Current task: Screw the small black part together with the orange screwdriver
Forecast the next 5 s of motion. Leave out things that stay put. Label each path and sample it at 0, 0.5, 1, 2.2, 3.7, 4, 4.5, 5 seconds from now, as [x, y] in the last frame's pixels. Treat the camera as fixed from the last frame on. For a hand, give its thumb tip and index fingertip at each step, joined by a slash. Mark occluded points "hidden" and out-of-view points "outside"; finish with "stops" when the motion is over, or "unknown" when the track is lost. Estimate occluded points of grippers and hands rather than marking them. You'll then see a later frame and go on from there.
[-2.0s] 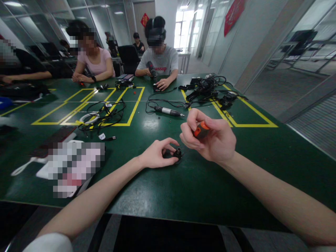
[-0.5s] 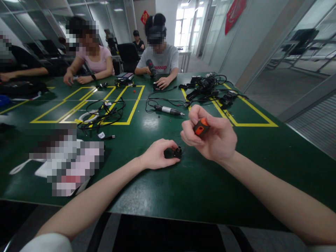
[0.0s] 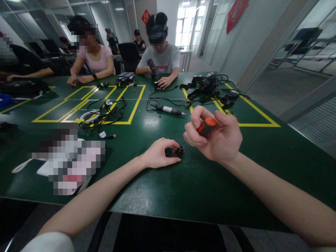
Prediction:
right hand: [212, 108]/[202, 129] [206, 110]/[204, 135] [207, 110]/[206, 137] [205, 110]/[201, 129] [204, 109]/[202, 133] [206, 113]/[201, 125] [211, 110]/[201, 128] [208, 112]/[201, 136]

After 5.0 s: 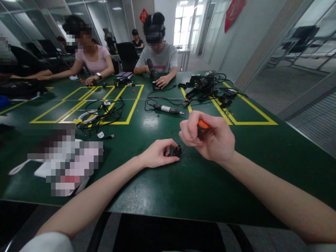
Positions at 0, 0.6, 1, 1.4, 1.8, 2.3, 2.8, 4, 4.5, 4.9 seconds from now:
left hand: [180, 161]/[179, 151] [179, 160]/[178, 151] [179, 160]/[179, 151] [178, 160]/[178, 150] [178, 158]/[179, 147] [178, 159]/[177, 149] [177, 160]/[177, 151] [178, 159]/[177, 150] [178, 160]/[178, 150] [174, 156]/[180, 148]
right hand: [203, 111]/[197, 135] [203, 109]/[196, 132] [199, 112]/[196, 137] [199, 109]/[195, 126] [207, 105]/[194, 122] [205, 104]/[199, 122] [205, 106]/[202, 124] [202, 105]/[202, 131] [201, 109]/[200, 130] [207, 109]/[200, 124]

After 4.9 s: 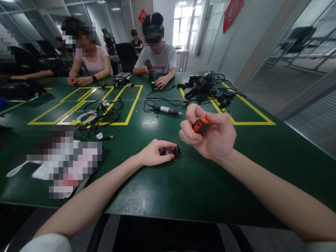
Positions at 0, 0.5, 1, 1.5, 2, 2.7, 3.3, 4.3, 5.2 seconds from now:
left hand: [174, 157]/[179, 149] [175, 159]/[178, 150] [177, 164]/[174, 153] [177, 162]/[175, 154] [178, 161]/[177, 153] [179, 161]/[176, 153] [179, 161]/[173, 155] [179, 163]/[169, 159] [178, 161]/[166, 159]
right hand: [205, 110]/[198, 124] [199, 108]/[199, 132] [198, 112]/[198, 136] [200, 113]/[198, 122] [203, 105]/[196, 127] [201, 112]/[199, 124] [202, 115]/[199, 127] [197, 116]/[196, 131] [182, 136]/[179, 126]

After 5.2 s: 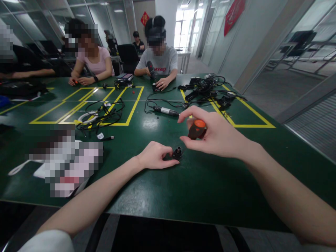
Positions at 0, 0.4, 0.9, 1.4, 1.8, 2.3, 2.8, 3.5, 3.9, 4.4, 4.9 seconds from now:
orange and black screwdriver: [196, 131] [196, 131] [194, 134] [193, 142] [193, 139] [188, 137] [191, 134] [192, 139] [193, 136] [196, 135] [194, 141]
right hand: [183, 138]/[179, 128] [180, 146]/[189, 142] [185, 149]/[183, 143] [181, 154]/[182, 151] [184, 155]/[181, 151] [182, 153]/[181, 148] [180, 150]/[182, 146] [180, 154]/[185, 150] [178, 147]/[192, 150] [184, 151]/[188, 150] [182, 159]/[185, 155]

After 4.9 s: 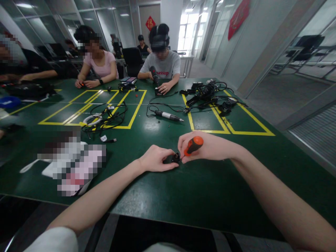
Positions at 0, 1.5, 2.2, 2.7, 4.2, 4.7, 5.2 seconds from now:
orange and black screwdriver: [193, 147] [190, 136] [192, 138] [188, 138] [193, 138] [193, 136] [194, 136]
right hand: [181, 164]/[184, 160] [178, 152]/[191, 154] [181, 157]/[186, 153] [180, 156]/[184, 160] [187, 156]/[183, 153] [186, 157]/[184, 147] [173, 148]/[184, 151]

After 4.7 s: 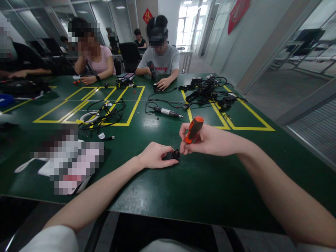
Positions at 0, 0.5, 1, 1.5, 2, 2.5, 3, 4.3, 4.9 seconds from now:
orange and black screwdriver: [193, 132] [194, 131] [195, 133] [193, 137] [187, 131] [191, 138] [195, 135] [198, 132] [197, 133]
right hand: [186, 153]/[184, 143] [172, 144]/[184, 147] [176, 146]/[189, 145] [183, 152]/[169, 133] [183, 143]/[175, 130] [192, 129]/[191, 137] [197, 124]/[198, 139] [194, 121]/[195, 135] [198, 123]/[196, 132]

